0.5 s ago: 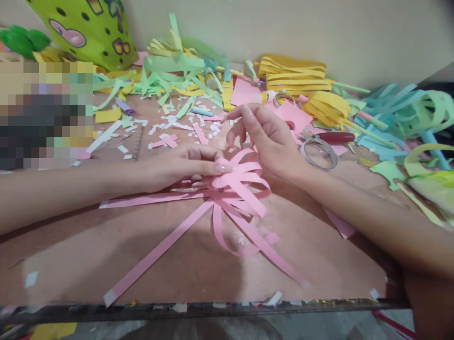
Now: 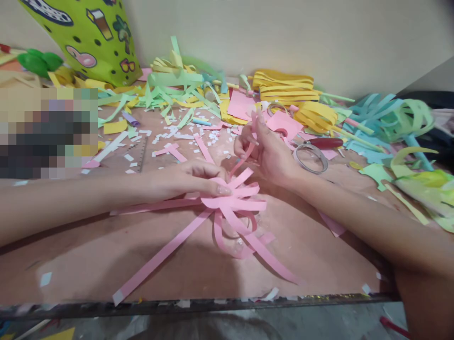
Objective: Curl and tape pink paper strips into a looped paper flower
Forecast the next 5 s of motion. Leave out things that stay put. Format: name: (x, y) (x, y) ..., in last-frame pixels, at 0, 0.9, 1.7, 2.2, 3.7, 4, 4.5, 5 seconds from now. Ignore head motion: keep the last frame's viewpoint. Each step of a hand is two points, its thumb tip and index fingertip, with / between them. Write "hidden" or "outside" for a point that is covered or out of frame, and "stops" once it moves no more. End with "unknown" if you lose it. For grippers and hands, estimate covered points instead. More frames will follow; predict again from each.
left hand: (236, 196)/(208, 197) (232, 197)/(225, 195) (230, 191)/(239, 189) (227, 189)/(229, 194) (220, 187)/(227, 193) (224, 191)/(229, 196) (223, 192)/(228, 196) (219, 182)/(229, 190)
right hand: (264, 100)/(253, 146) (231, 144)/(236, 155) (230, 160)/(240, 174) (230, 163)/(238, 175) (229, 187)/(233, 183) (230, 186)/(234, 184) (229, 185)/(235, 183) (229, 182)/(237, 181)

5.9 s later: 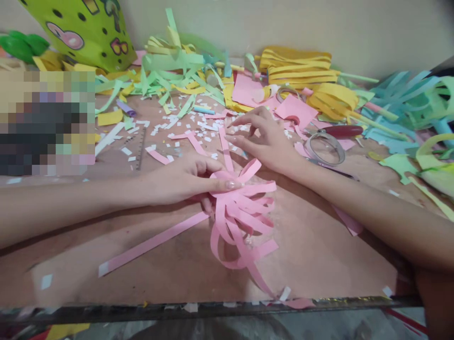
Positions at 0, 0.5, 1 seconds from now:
left hand: (247, 196)/(232, 202) (249, 196)/(230, 200) (238, 170)/(229, 162)
right hand: (227, 139)/(233, 129) (227, 145)/(230, 111) (235, 148)/(233, 101)

